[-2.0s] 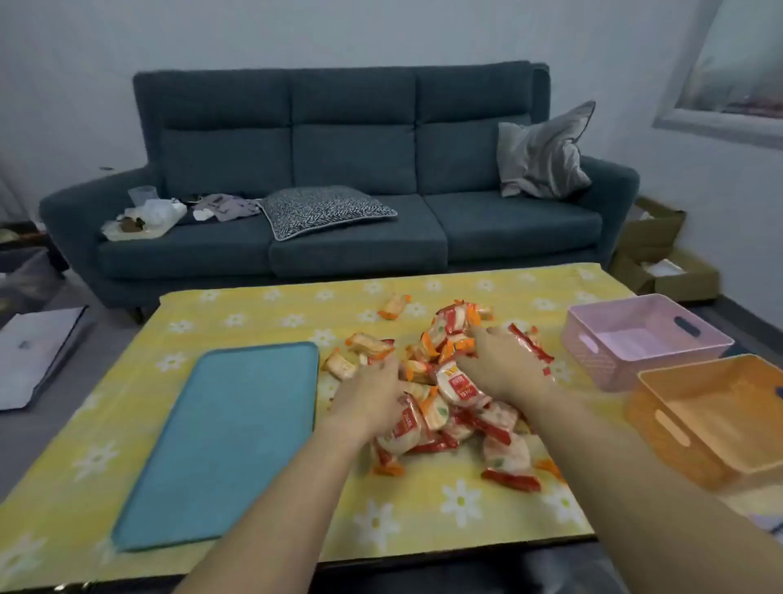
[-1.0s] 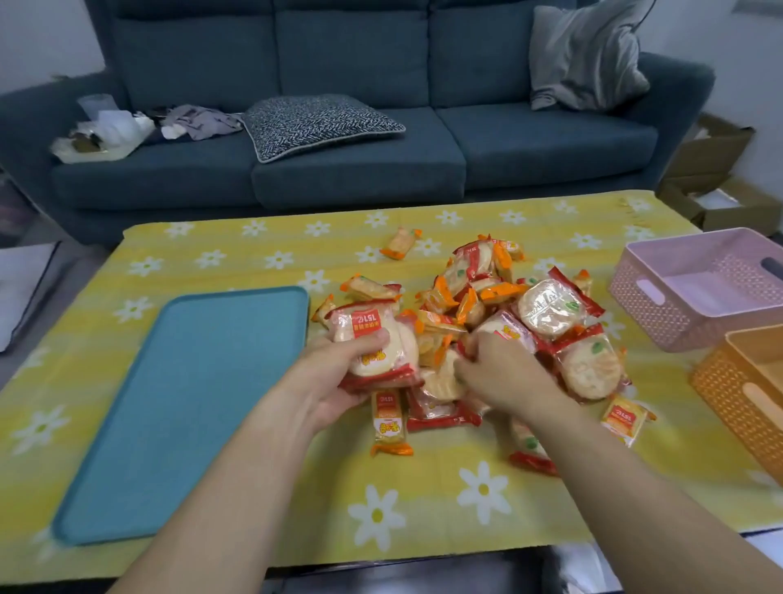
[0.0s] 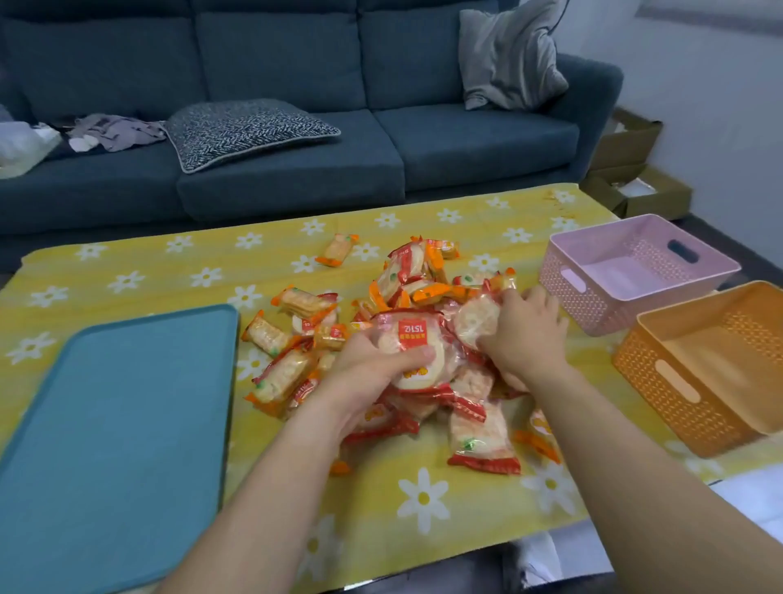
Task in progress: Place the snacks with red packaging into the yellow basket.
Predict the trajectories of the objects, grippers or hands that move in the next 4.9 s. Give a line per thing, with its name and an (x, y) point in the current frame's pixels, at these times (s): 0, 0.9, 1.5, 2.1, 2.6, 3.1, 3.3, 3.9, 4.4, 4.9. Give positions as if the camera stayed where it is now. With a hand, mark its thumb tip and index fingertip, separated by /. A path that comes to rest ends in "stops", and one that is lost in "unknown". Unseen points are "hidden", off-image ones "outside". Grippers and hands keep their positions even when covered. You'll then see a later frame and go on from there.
yellow-orange plastic basket: (710, 365) (710, 365) (776, 364) (695, 403) stops
bunch of red-wrapped rice crackers: (414, 353) (589, 293) (662, 419) (662, 419) (662, 419) (662, 419) (662, 419) (662, 419) (652, 414) (632, 403)
red-wrapped rice cracker packets: (480, 318) (648, 269) (707, 377) (625, 352) (629, 341) (627, 311) (600, 334) (592, 359) (606, 355) (611, 375)
left hand: (441, 359)/(415, 342) (614, 299)/(527, 270) (695, 357)/(640, 339) (611, 344)/(582, 330) (642, 361)/(645, 319) (612, 311)/(629, 297) (581, 313)/(624, 313) (568, 333)/(613, 348) (641, 385)/(644, 315) (660, 403)/(625, 346)
right hand: (484, 337)/(508, 301) (669, 250)/(665, 243) (729, 381)/(701, 377) (646, 378)/(658, 338) (667, 339)/(654, 329) (639, 398)/(644, 389) (669, 369)/(685, 367) (725, 347)/(689, 341) (640, 355)/(612, 329) (655, 370)/(639, 342)

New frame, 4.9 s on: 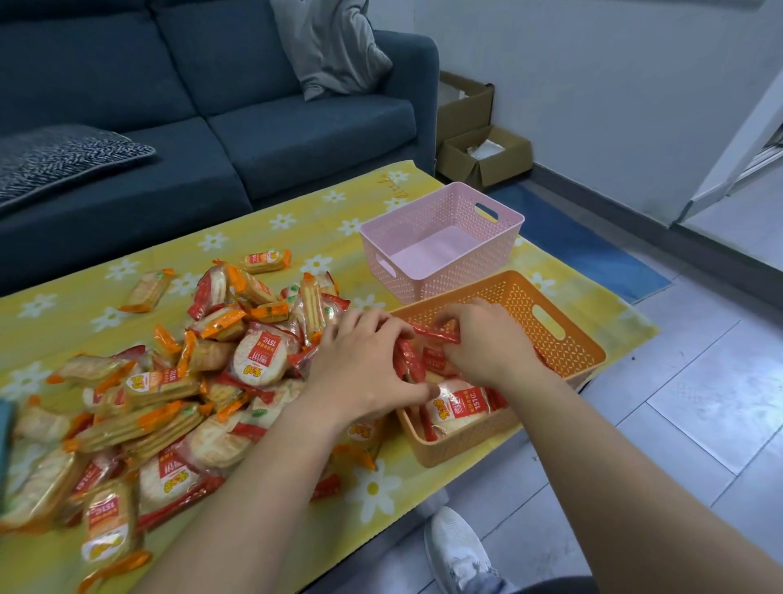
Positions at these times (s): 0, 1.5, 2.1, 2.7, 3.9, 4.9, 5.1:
bunch of red-wrapped rice crackers: (434, 382) (431, 363) (420, 341) (423, 345) (420, 353) stops
stack of red-wrapped rice crackers: (262, 355) (262, 355) (262, 355) (262, 355) (232, 356) (220, 440) (215, 438)
handful of red-wrapped rice crackers: hidden hidden hidden hidden (264, 490) (225, 506) (202, 436)
left hand: (439, 382)/(415, 329) (437, 372)/(428, 330) (443, 355)/(435, 326) (441, 359)/(427, 319) (240, 376)/(221, 359) (225, 467)/(203, 434) (225, 458)/(195, 416)
right hand: (448, 343)/(436, 318) (441, 344)/(438, 333) (494, 347)/(489, 332) (455, 339)/(465, 339) (265, 447)/(292, 374) (272, 489)/(295, 390) (273, 399)/(276, 379)

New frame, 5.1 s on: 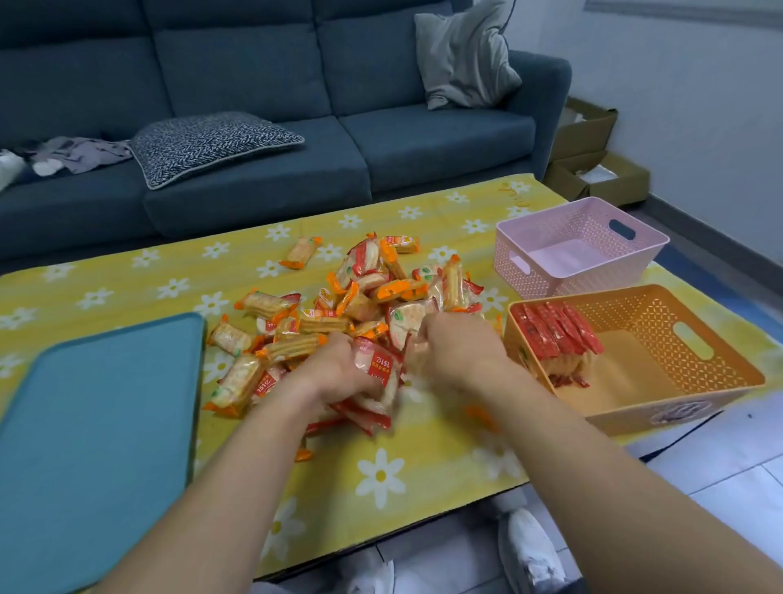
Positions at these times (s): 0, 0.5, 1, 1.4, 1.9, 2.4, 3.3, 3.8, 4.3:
stack of red-wrapped rice crackers: (373, 374) (418, 321) (401, 317) (655, 261) (710, 366) stops
handful of red-wrapped rice crackers: (418, 353) (444, 362) (451, 362) (700, 272) (660, 316) (629, 350) (635, 289) (627, 315) (643, 310)
left hand: (382, 391)/(356, 353) (429, 346)/(411, 312) (416, 330)/(404, 312) (664, 274)/(592, 243) (603, 287)/(611, 290) (612, 340)/(604, 322) (610, 346)/(584, 309) (617, 356)/(595, 299) (616, 344)/(623, 320)
right hand: (433, 350)/(430, 336) (465, 342)/(459, 311) (442, 343)/(449, 325) (683, 267)/(707, 241) (710, 303)/(695, 287) (626, 364)/(614, 321) (652, 282)/(659, 263) (623, 325)/(626, 311) (646, 330)/(651, 325)

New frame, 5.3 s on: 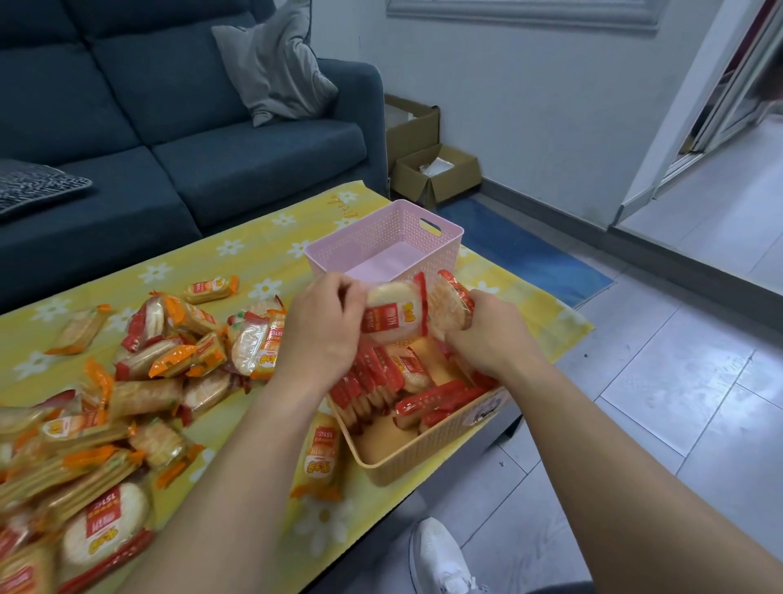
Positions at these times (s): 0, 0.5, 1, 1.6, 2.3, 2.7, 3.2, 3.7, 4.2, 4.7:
handful of red-wrapped rice crackers: (450, 306) (446, 311) (427, 326) (426, 331) (412, 333) (414, 352) hidden hidden hidden hidden
left hand: (357, 279)/(357, 301) (390, 289)/(390, 312) (424, 396)/(390, 343) (423, 373)/(399, 345) (415, 346)/(400, 297) (432, 350)/(422, 329) (427, 318)/(436, 280) (453, 367)/(435, 287) (444, 315)/(405, 249) (450, 316)/(429, 260)
right hand: (439, 322)/(452, 311) (450, 321)/(450, 319) (414, 321)/(443, 339) (437, 345)/(447, 346) (425, 354)/(437, 359) (482, 315)/(478, 295) (468, 297)/(471, 300) (433, 301)/(435, 301) (443, 388)/(439, 342) (488, 316)/(463, 316)

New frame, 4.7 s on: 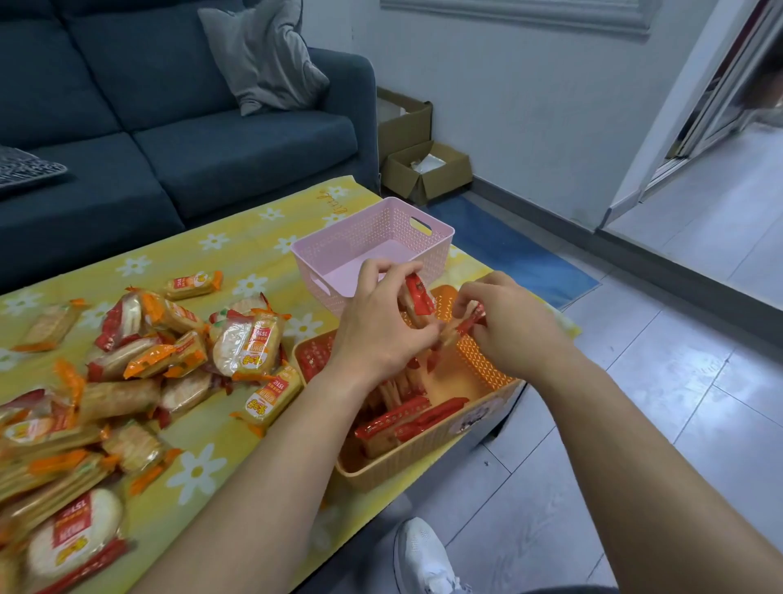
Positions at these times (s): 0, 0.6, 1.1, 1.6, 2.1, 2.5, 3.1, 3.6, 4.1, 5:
stack of red-wrapped rice crackers: (410, 423) (410, 423) (413, 420) (424, 375) (421, 402) (416, 410) (432, 325) (458, 315) (448, 323) (428, 319)
left hand: (440, 319)/(419, 261) (439, 350)/(412, 323) (411, 404)/(403, 391) (412, 309)/(420, 305) (424, 344)/(436, 321) (426, 367)/(416, 364) (420, 284)/(427, 296) (440, 350)/(443, 325) (413, 405)/(414, 310) (422, 378)/(423, 311)
right hand: (478, 320)/(453, 319) (462, 337)/(437, 331) (446, 334)/(435, 338) (420, 343)/(409, 316) (446, 325)/(459, 314) (480, 322)/(459, 303) (433, 342)/(419, 300) (455, 296)/(467, 290) (460, 335)/(464, 327) (429, 342)/(435, 331)

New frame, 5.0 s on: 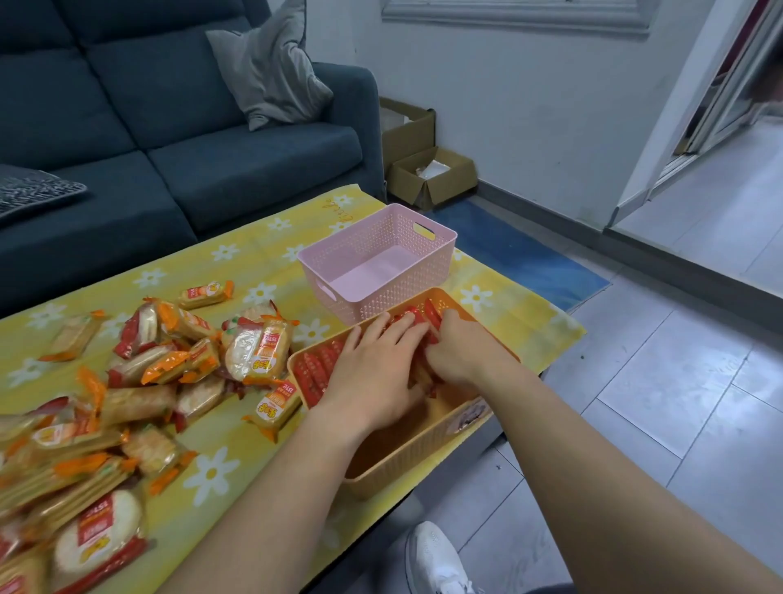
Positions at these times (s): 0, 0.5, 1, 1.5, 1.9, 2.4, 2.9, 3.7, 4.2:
red-wrapped round rice cracker pack: (98, 535) (93, 543) (89, 552) (74, 532) (68, 403) (195, 425) (221, 407) (87, 348) (15, 367)
red-wrapped round rice cracker pack: hidden hidden (198, 399) (198, 399) (220, 385) (247, 368) (258, 359) (182, 339) (94, 348)
red-edged rice cracker packet: (242, 352) (242, 352) (238, 346) (230, 345) (152, 375) hidden hidden hidden hidden
left hand: (428, 379)/(428, 313) (166, 447)/(178, 420) (94, 520)/(123, 485) (89, 545)/(90, 484) (96, 394)/(91, 380) (212, 420)/(197, 407) (231, 392)/(197, 374) (117, 343)/(134, 327) (20, 352)/(64, 348)
right hand: (434, 343)/(440, 332) (212, 416)/(212, 407) (226, 393)/(230, 354) (224, 371)/(249, 331) (135, 351)/(119, 357) (249, 357)/(257, 350) (259, 377)/(263, 341) (203, 332)/(181, 339) (242, 318)/(277, 312)

